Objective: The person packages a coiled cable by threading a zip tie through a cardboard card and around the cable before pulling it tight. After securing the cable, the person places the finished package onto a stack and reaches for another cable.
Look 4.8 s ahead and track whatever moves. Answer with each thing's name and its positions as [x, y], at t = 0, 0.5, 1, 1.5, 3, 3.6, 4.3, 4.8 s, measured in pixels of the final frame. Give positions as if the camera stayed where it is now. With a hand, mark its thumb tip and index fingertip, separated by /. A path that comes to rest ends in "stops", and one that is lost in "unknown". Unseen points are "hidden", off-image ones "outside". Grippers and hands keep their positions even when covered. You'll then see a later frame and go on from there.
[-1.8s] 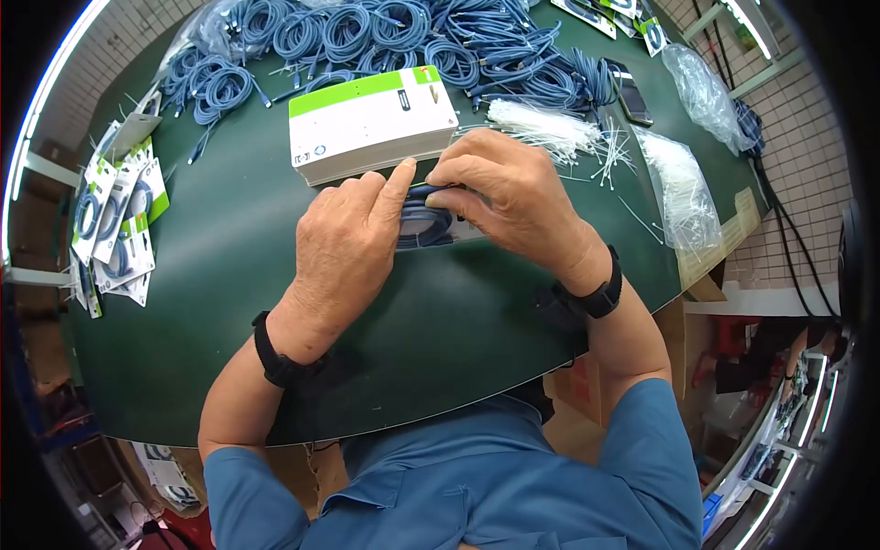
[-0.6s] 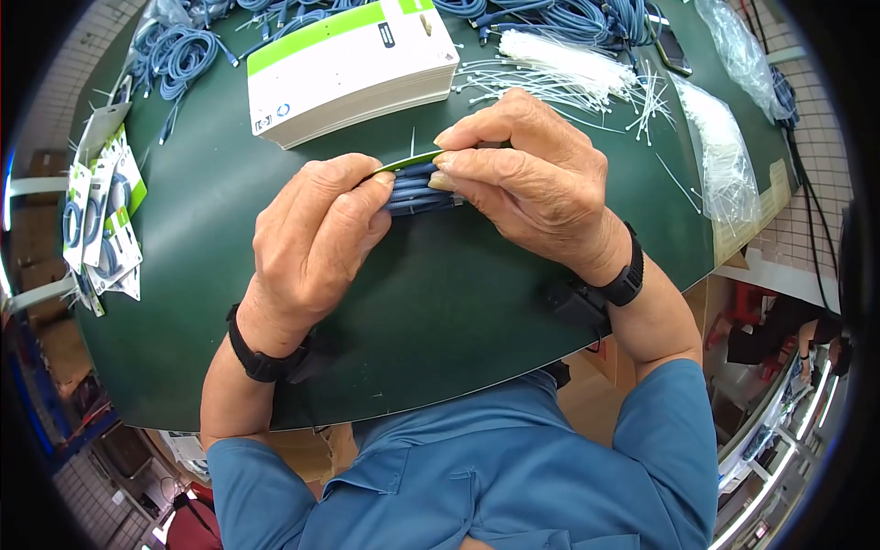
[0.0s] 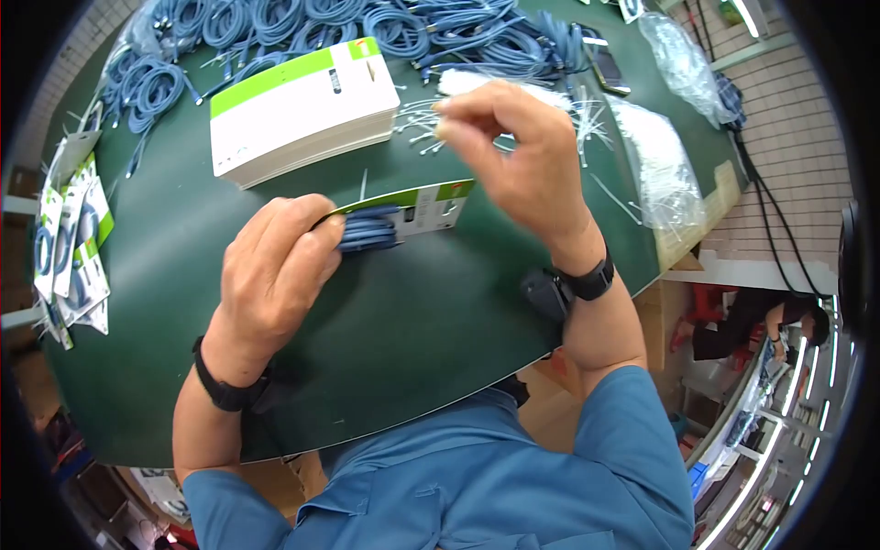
green and white card with coiled blue cable: [382, 223] [396, 238] [407, 245] [423, 263] [428, 264] [425, 263] [423, 269] [407, 267]
white zip tie: hidden [461, 144] [461, 132] [459, 137] [400, 184] [401, 227] [406, 278] [393, 212]
left hand: [331, 240]/[332, 221] [341, 251]/[343, 239] [350, 263]/[354, 248] [368, 278]/[374, 264] [376, 275]/[380, 261] [376, 269]/[380, 261] [376, 269]/[373, 272] [355, 260]/[361, 247]
right hand: [441, 152]/[446, 131] [471, 145]/[478, 140] [458, 132]/[462, 127] [456, 123]/[453, 130] [401, 182]/[399, 184] [394, 217]/[395, 213] [389, 229]/[387, 229] [409, 178]/[401, 175]

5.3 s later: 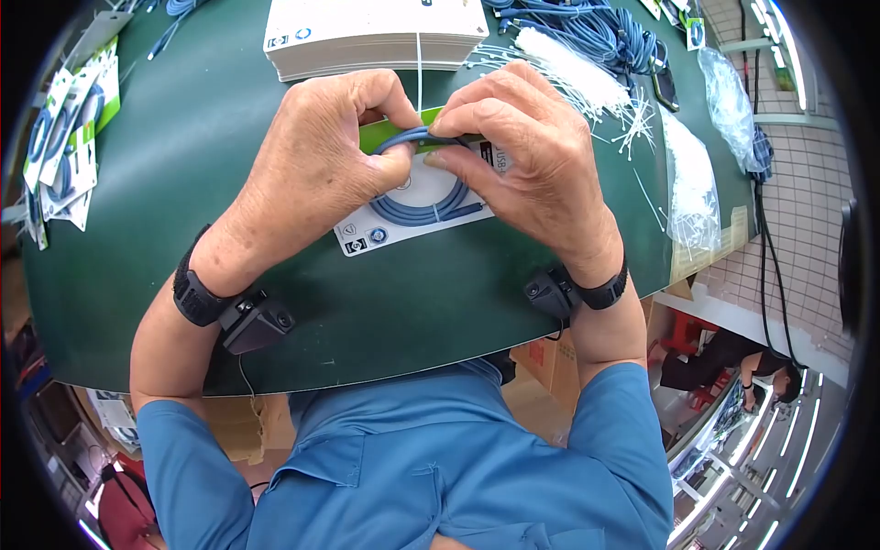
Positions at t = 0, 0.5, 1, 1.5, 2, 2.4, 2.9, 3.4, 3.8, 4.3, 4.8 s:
green and white card with coiled blue cable: [426, 186] [440, 206] [448, 222] [449, 223] [446, 220] [444, 217] [435, 210] [424, 192] stops
white zip tie: [419, 96] [443, 115] [448, 142] [450, 142] [442, 115] [453, 142] [460, 195] [446, 150] [437, 147] stops
left hand: [390, 149]/[398, 134] [406, 169]/[413, 158] [424, 188]/[426, 174] [424, 193]/[431, 178] [422, 193]/[433, 177] [430, 176]/[438, 157] [415, 171]/[442, 156] [397, 160]/[429, 140] [392, 158]/[426, 140] [405, 164]/[430, 142] [416, 161]/[431, 141]
right hand: [444, 159]/[447, 134] [443, 139]/[452, 120] [451, 130]/[458, 116] [460, 126]/[471, 122] [446, 126]/[452, 112] [456, 147]/[448, 128] [471, 208]/[444, 187] [455, 182]/[450, 178] [461, 194]/[450, 179] [443, 180]/[425, 166] [441, 181]/[416, 157]

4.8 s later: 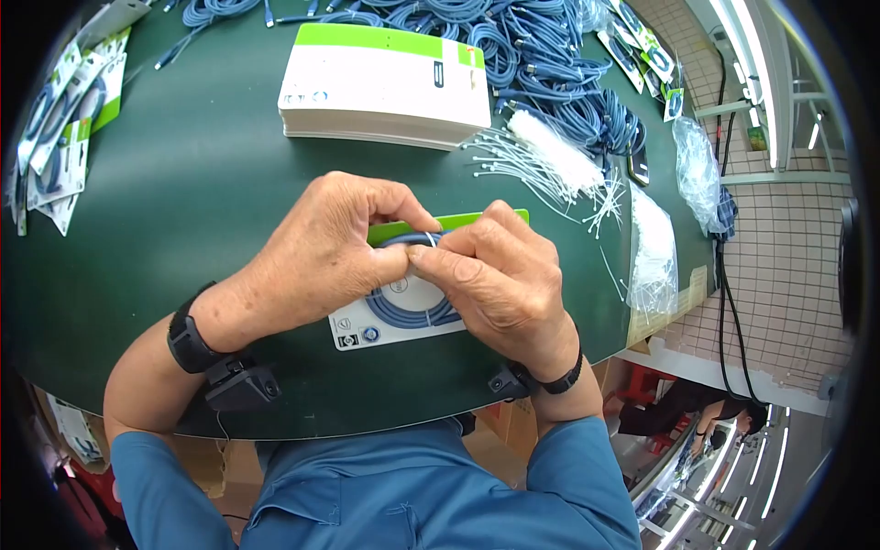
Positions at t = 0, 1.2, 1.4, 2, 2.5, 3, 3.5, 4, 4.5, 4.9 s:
green and white card with coiled blue cable: [417, 282] [458, 285] [458, 288] [458, 297] [463, 302] [465, 165] [453, 187] [446, 196] [423, 201] [478, 159]
white zip tie: [432, 241] [422, 251] [420, 256] [436, 253] [424, 241] [388, 157] [402, 165] [387, 199] [408, 165] [423, 141]
left hand: [415, 250]/[429, 231] [404, 250]/[439, 232] [400, 257]/[437, 241] [400, 284]/[466, 254] [417, 304]/[451, 287] [421, 188]/[409, 130] [412, 182]/[413, 162] [451, 185]/[451, 127] [435, 200]/[440, 165] [434, 209]/[429, 157]
right hand: [434, 269]/[420, 253] [471, 292]/[446, 228] [466, 281]/[442, 231] [450, 222]/[451, 219] [436, 232]/[433, 228] [511, 178]/[481, 178] [470, 220]/[445, 187] [461, 210]/[435, 181] [446, 217]/[425, 189] [509, 189]/[496, 139]

